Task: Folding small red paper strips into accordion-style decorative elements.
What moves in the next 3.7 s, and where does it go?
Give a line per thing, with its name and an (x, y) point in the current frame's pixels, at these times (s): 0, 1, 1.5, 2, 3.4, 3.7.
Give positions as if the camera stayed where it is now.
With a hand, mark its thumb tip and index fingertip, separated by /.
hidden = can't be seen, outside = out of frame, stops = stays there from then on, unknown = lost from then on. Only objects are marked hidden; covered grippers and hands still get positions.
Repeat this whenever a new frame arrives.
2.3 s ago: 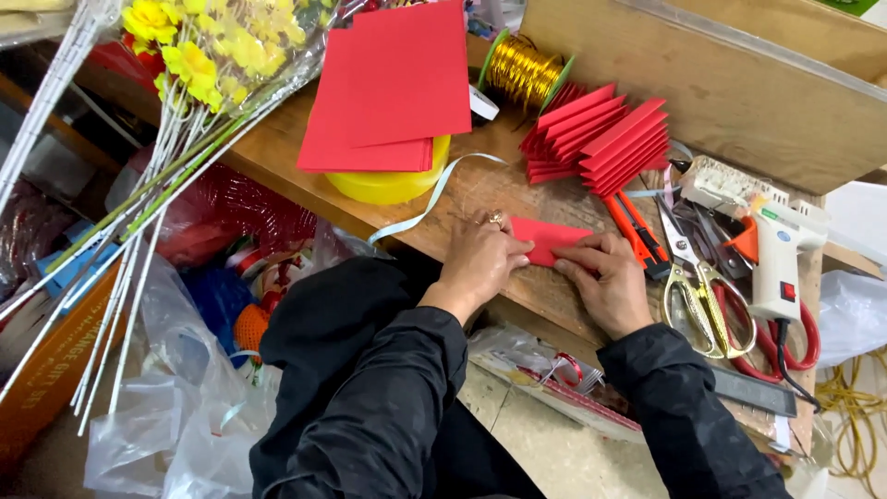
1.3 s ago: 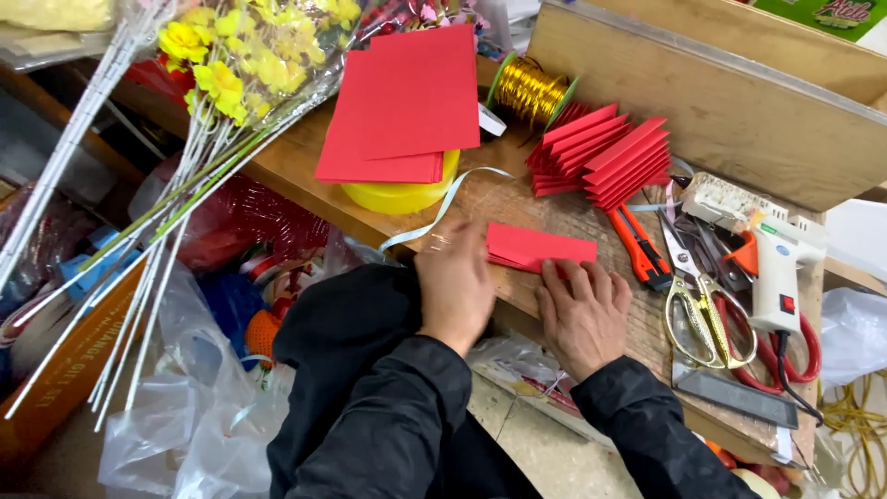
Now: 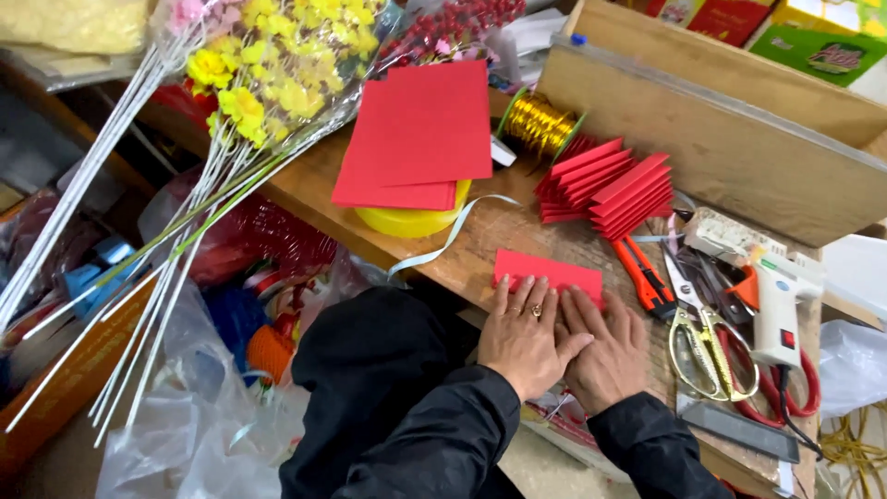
folded red paper strip: (549, 277) (549, 280) (573, 272) (607, 260) (549, 273) (548, 275)
left hand: (587, 336)/(550, 288) (557, 301)/(550, 251) unknown
right hand: (554, 340)/(560, 295) (584, 344)/(598, 305) unknown

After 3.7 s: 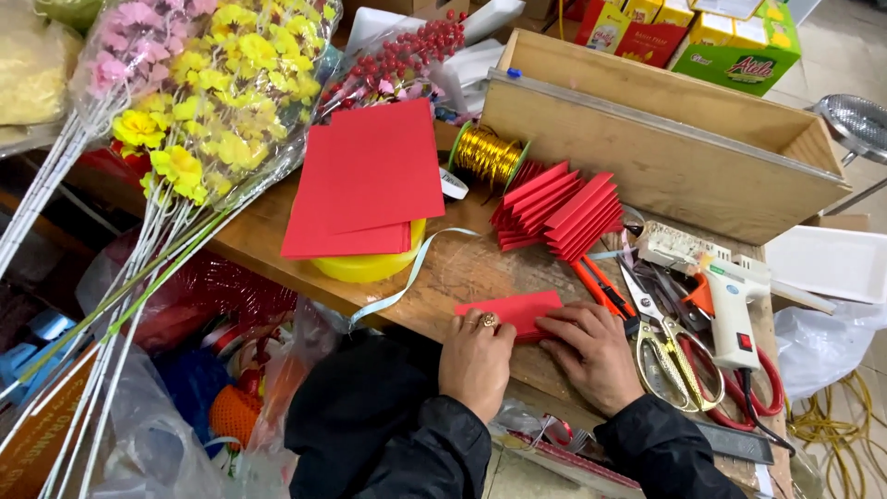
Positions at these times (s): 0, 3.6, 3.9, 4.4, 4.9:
folded red paper strip: (510, 315) (529, 315) stops
left hand: (499, 340)/(503, 344) (509, 328)/(505, 327) (510, 323)/(507, 319) (526, 327)/(498, 316) (522, 327)/(499, 314)

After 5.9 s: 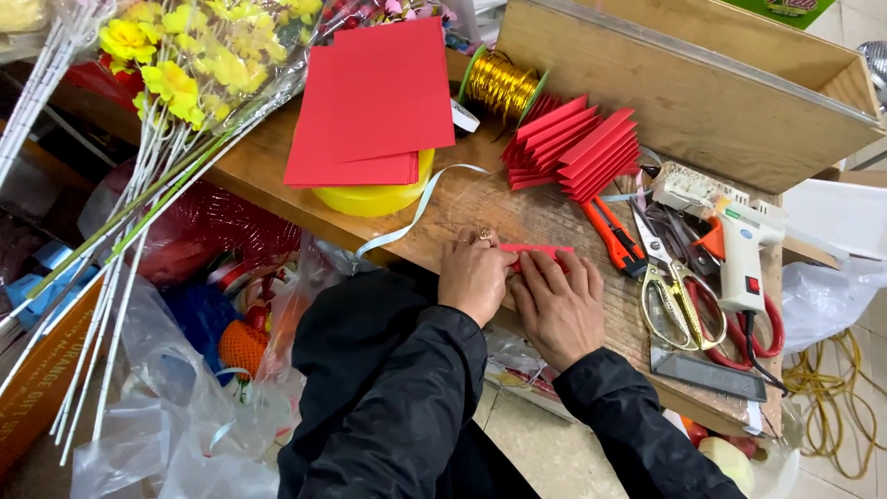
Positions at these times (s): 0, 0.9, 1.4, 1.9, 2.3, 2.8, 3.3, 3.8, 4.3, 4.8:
folded red paper strip: (528, 255) (526, 256) (522, 254) (518, 259) (522, 260) (519, 258) (522, 261) (568, 275) (511, 309) (519, 288)
left hand: (517, 268)/(512, 269) (504, 273)/(506, 269) (537, 295)/(514, 254) (552, 304)/(511, 269) (567, 303)/(519, 266) (554, 306)/(503, 263) (513, 304)/(496, 282) (558, 246)/(561, 225) (519, 322)/(505, 283) (522, 299)/(519, 246)
right hand: (515, 286)/(523, 257) (517, 286)/(522, 259) (517, 291)/(520, 260) (525, 294)/(525, 261) (574, 291)/(569, 260) (575, 291)/(572, 259) (601, 278)/(613, 246) (599, 311)/(603, 299) (517, 355)/(508, 353) (567, 305)/(562, 293)

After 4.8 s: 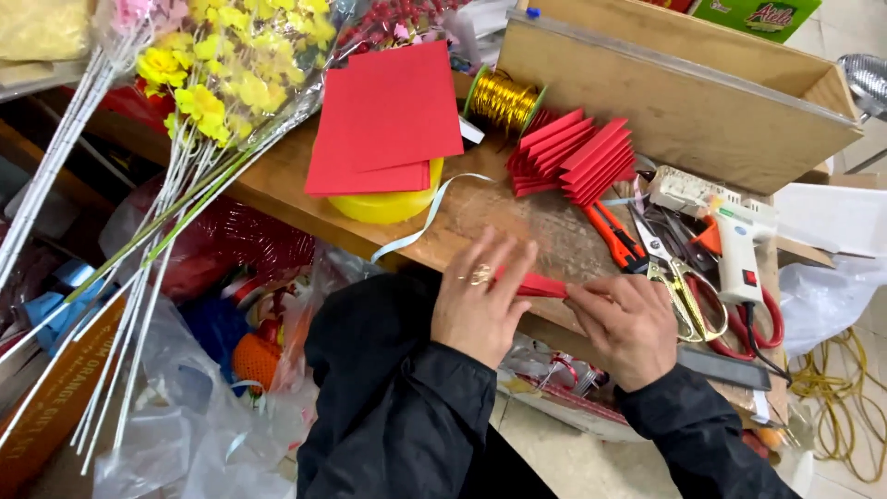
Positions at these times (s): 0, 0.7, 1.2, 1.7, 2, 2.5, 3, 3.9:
left hand: (533, 295)/(529, 243) (526, 278)/(519, 281) (523, 273)/(524, 262) (523, 279)/(515, 271) (527, 280)/(512, 275) (526, 281)/(509, 277) (521, 295)/(527, 261) (603, 321)/(564, 274)
right hand: (575, 300)/(570, 289) (562, 279)/(558, 274) (555, 266)/(554, 260) (556, 271)/(554, 259) (556, 270)/(555, 259) (543, 282)/(540, 264) (532, 291)/(534, 266) (579, 303)/(576, 276)

